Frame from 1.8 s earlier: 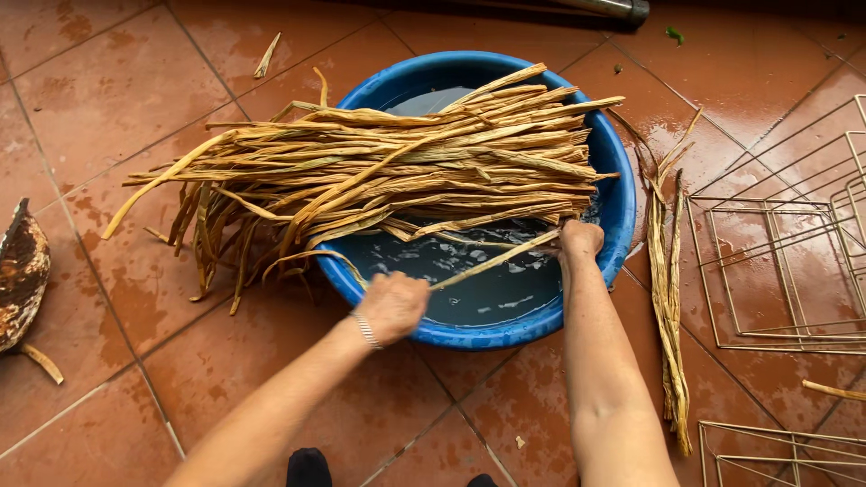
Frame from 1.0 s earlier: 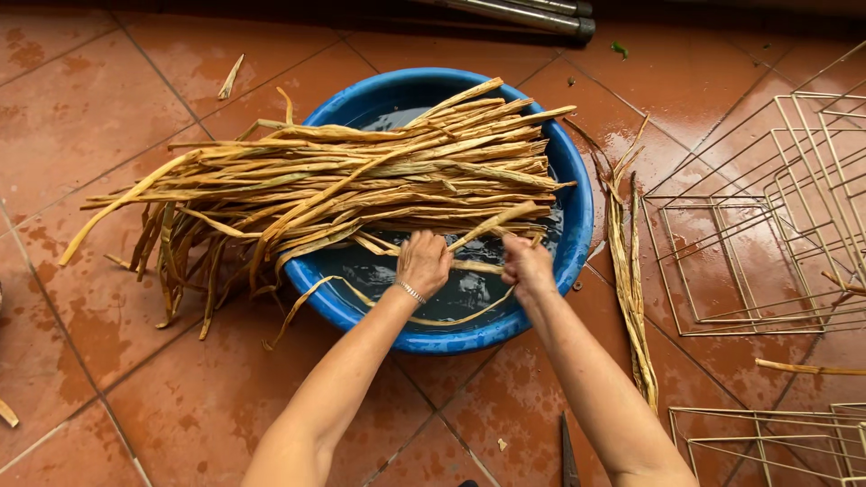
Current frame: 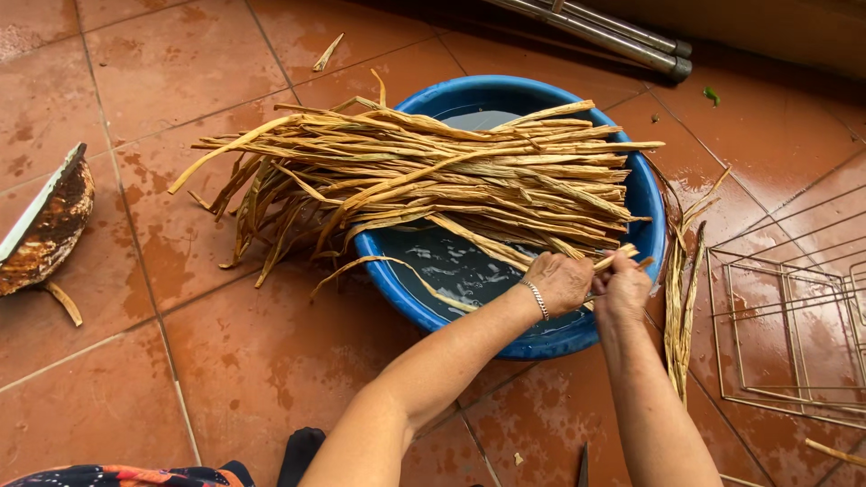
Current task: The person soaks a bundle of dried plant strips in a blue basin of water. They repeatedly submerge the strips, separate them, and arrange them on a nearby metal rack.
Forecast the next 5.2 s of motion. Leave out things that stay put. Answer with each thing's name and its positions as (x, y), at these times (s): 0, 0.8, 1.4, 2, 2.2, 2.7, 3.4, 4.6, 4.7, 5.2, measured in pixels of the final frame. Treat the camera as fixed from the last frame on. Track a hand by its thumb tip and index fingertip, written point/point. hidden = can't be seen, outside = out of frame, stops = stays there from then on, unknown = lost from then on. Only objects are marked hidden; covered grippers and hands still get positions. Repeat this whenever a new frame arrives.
large bundle of dried plant strips: (426, 173) (426, 173) (434, 168) (427, 109) (435, 155) (442, 166) (437, 157) (448, 161) (445, 164) (450, 168)
small bunch of dried plant strips: (507, 254) (571, 306) (542, 380) (515, 314) (549, 313) (568, 298) (592, 300) (624, 336) (572, 307) (537, 302)
left hand: (590, 276)/(579, 277) (438, 299)/(435, 301) (445, 233)/(466, 151) (438, 104)/(488, 97) (424, 214)/(465, 208) (451, 258)/(480, 182) (458, 226)/(466, 199) (482, 217)/(503, 191) (480, 214)/(495, 199) (506, 309)/(490, 304)
right hand: (620, 252)/(608, 257) (863, 336)/(838, 323) (519, 274)/(519, 278) (516, 199)/(513, 205) (542, 264)/(541, 272) (552, 228)/(529, 185) (522, 261)/(504, 222) (562, 241)/(559, 239) (578, 237)/(588, 227) (580, 246)/(574, 249)

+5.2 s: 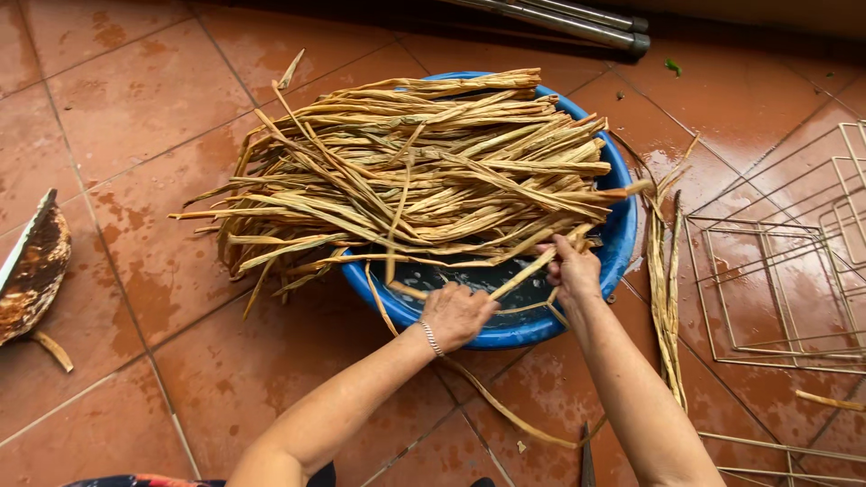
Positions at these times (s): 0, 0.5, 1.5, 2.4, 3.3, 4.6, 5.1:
small bunch of dried plant strips: (521, 295) (502, 309) (537, 274) (587, 276) (564, 297) (545, 322) (539, 305)
left hand: (490, 305)/(475, 303) (494, 260)/(490, 248) (536, 270)/(533, 287) (453, 297)/(446, 297) (492, 259)/(492, 254) (533, 234)/(537, 238) (537, 220)/(533, 238)
right hand: (557, 234)/(552, 238) (504, 251)/(513, 256) (576, 213)/(574, 215) (809, 264)/(810, 261) (507, 286)/(505, 284) (541, 219)/(540, 221) (542, 205)/(533, 212)

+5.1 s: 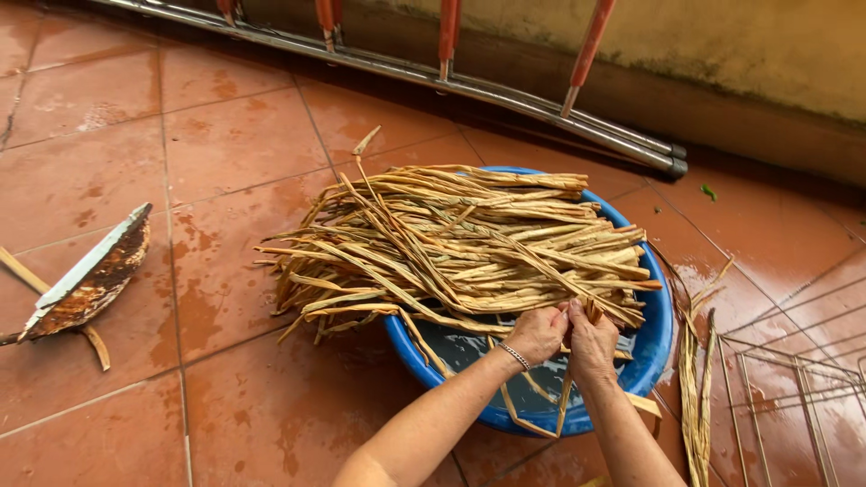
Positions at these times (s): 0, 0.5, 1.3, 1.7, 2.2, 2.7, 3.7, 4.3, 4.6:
small bunch of dried plant strips: (562, 399) (589, 378) (597, 365) (580, 362) (558, 405) (570, 407) (552, 412) (532, 381) (556, 394)
left hand: (568, 314)/(562, 330) (592, 388)/(579, 391) (492, 387)/(486, 389) (444, 350)/(440, 349) (474, 384)/(480, 369) (534, 347)/(530, 323) (549, 332)/(549, 338) (564, 357)/(557, 371) (547, 401)/(537, 404)
right hand: (574, 299)/(564, 305) (695, 324)/(684, 325) (780, 371)/(785, 369) (859, 386)/(842, 381) (540, 370)/(541, 364) (572, 333)/(577, 323) (557, 322)/(552, 320) (603, 306)/(587, 320) (712, 337)/(723, 338)

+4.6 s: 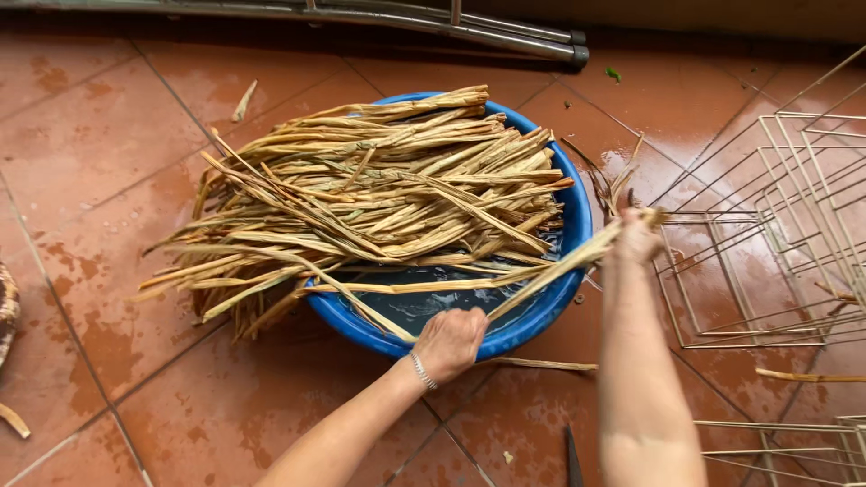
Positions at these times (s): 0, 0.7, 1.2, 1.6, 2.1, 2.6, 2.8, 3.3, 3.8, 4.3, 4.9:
small bunch of dried plant strips: (494, 304) (538, 272) (489, 330) (487, 326) (501, 324) (491, 325) (490, 324) (467, 329) (494, 283) (524, 300) (453, 291)
left hand: (481, 314)/(473, 320) (365, 290)/(359, 290) (404, 315)/(412, 301) (438, 265)/(449, 254) (440, 279)/(435, 281) (436, 301)/(437, 300) (442, 312)/(443, 300) (471, 235)/(472, 240) (497, 279)/(488, 284) (434, 322)/(429, 324) (415, 290)/(411, 292)
right hand: (623, 211)/(632, 210) (744, 241)/(754, 247) (474, 270)/(461, 252) (475, 279)/(468, 264) (513, 231)/(511, 226) (491, 232)/(499, 231) (495, 227)/(501, 225) (477, 222)/(468, 222) (594, 186)/(584, 193) (727, 236)/(728, 240) (590, 179)/(598, 180)

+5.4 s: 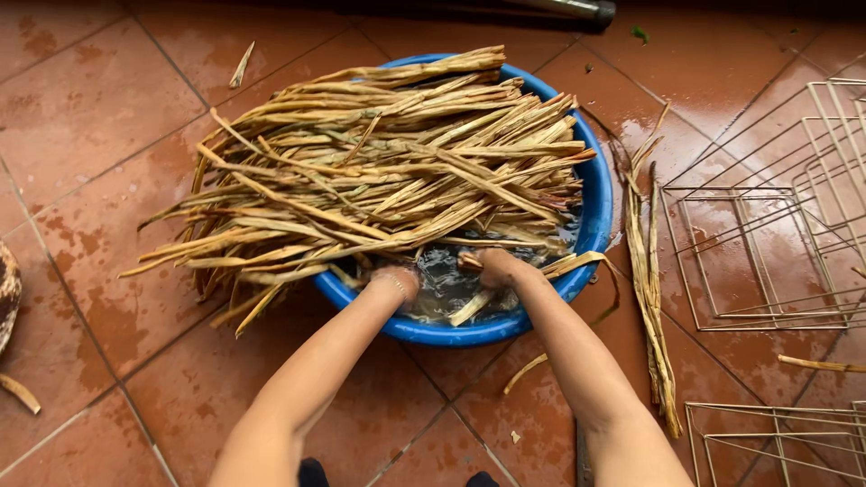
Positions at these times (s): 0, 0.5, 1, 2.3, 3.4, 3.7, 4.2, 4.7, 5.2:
large bundle of dried plant strips: (382, 165) (382, 165) (382, 165) (382, 165) (382, 165) (382, 165) (385, 148) (374, 147) (344, 143)
small bunch of dried plant strips: (467, 304) (493, 234) (538, 181) (564, 209) (711, 248) (710, 246) (664, 258) (502, 219) (502, 219)
left hand: (407, 294)/(408, 289) (540, 242)/(542, 213) (418, 214)/(427, 206) (425, 276)/(417, 259) (463, 226)/(469, 220) (419, 269)/(424, 259) (425, 219)/(427, 201) (403, 206)/(440, 185) (417, 271)/(428, 262)
right hand: (485, 273)/(476, 262) (580, 83)/(556, 99) outside (778, 126)/(771, 130) (716, 354)/(705, 353) (690, 364)/(679, 356) (692, 415)/(663, 403) (589, 364)/(589, 353) (471, 245)/(460, 252)

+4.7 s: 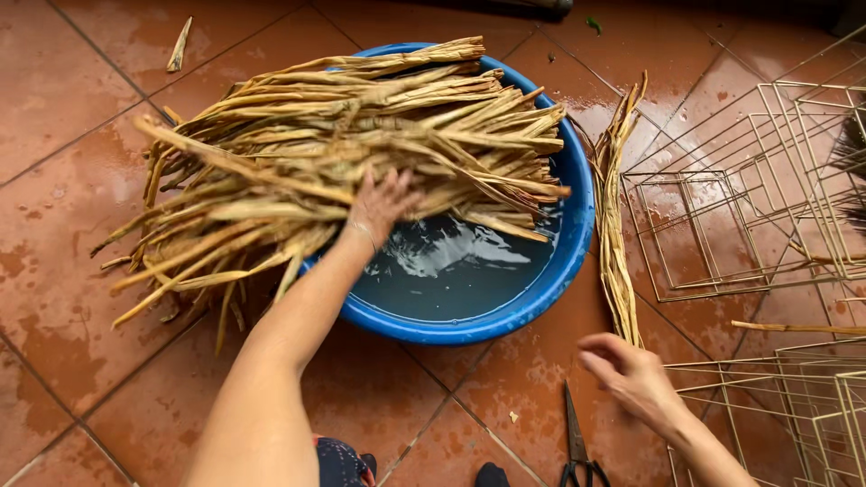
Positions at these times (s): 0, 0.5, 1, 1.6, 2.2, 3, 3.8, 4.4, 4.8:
thin bunch of dried plant strips: hidden (373, 269) (351, 286) (387, 294) (366, 300) (413, 299) (535, 311) (434, 288) (427, 288)
left hand: (381, 213)/(419, 190) (408, 282)/(418, 271) (380, 297)/(368, 277) (443, 264)/(443, 273) (453, 261)/(451, 275) (504, 280)/(492, 291) (453, 319)/(442, 322) (362, 274)/(359, 268) (408, 205)/(414, 194)
right hand: (589, 356)/(585, 346) (459, 250)/(445, 257) (447, 244)/(443, 244) (464, 240)/(455, 237) (453, 249)/(449, 252) (554, 232)/(546, 235) (727, 296)/(719, 288) (500, 240)/(499, 240) (492, 244)/(489, 244)

